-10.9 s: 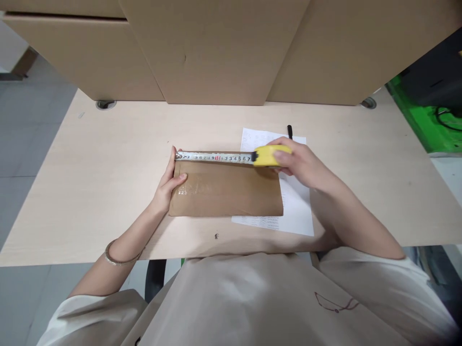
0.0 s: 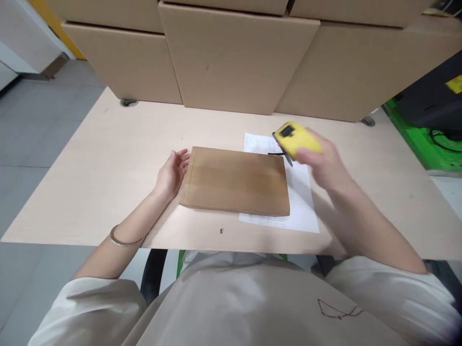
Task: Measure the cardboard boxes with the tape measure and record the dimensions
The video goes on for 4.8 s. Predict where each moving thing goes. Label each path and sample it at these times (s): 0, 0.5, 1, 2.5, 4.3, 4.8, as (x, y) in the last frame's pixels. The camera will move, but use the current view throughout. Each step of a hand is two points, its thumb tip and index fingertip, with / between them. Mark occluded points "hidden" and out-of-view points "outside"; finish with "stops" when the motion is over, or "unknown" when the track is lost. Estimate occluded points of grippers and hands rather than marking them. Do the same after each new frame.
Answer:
small brown cardboard box: (236, 181) (235, 179) (224, 163) (241, 181) (240, 180) (238, 186)
yellow tape measure: (296, 141) (311, 163) (291, 108) (285, 109) hidden (213, 130)
right hand: (276, 149)/(282, 148) (302, 154)/(295, 160) (312, 81)/(275, 116) (279, 90)/(276, 111) unknown

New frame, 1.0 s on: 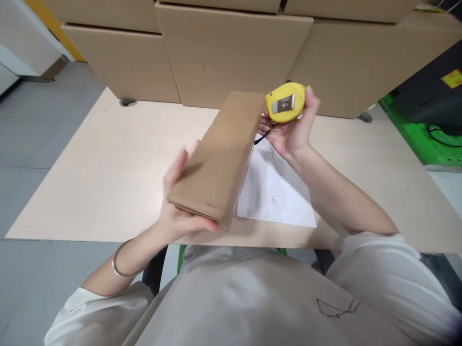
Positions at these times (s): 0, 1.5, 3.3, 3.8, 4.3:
small brown cardboard box: (220, 157) (238, 176) (238, 175) (236, 182) (236, 182)
yellow tape measure: (286, 103) (280, 104) hidden (211, 126) hidden
left hand: (216, 222)/(189, 144) (227, 128)/(228, 98) (220, 146)/(218, 126) (217, 149)/(214, 130) (216, 151)/(211, 127)
right hand: (305, 75)/(271, 112) (274, 85)/(272, 107) unknown

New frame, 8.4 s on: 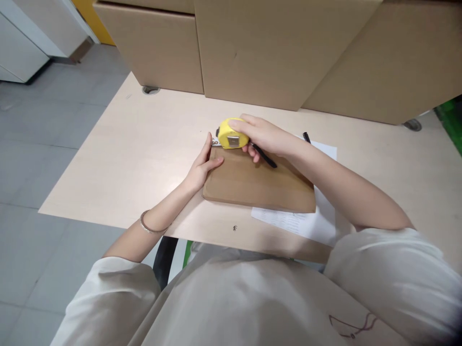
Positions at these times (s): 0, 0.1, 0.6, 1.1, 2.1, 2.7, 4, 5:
yellow tape measure: (232, 134) (254, 137) (334, 150) (333, 152) (233, 147) (259, 158) stops
black pen: (308, 139) (308, 139) (308, 139) (308, 139) (308, 139) (308, 139) (366, 129) (368, 125)
left hand: (223, 158)/(217, 129) (222, 159)/(213, 130) (221, 157)/(209, 129) (222, 158)/(207, 130) (229, 168)/(221, 136) (225, 165)/(214, 131) unknown
right hand: (215, 123)/(236, 131) (241, 126)/(257, 135) (335, 139)/(325, 151) (331, 140)/(322, 153) (229, 165)/(224, 136) (311, 142)/(317, 153) (296, 153)/(315, 157) (299, 152)/(318, 158)

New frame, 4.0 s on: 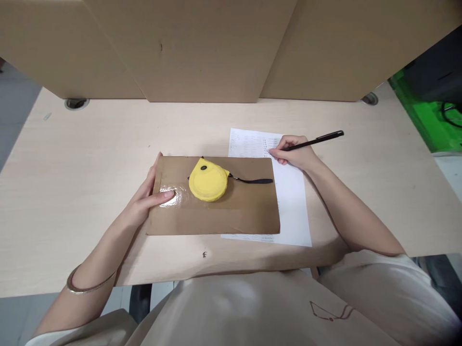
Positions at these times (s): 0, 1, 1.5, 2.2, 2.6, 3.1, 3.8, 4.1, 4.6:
black pen: (308, 143) (311, 142) (312, 141) (314, 141) (314, 140) (316, 140) stops

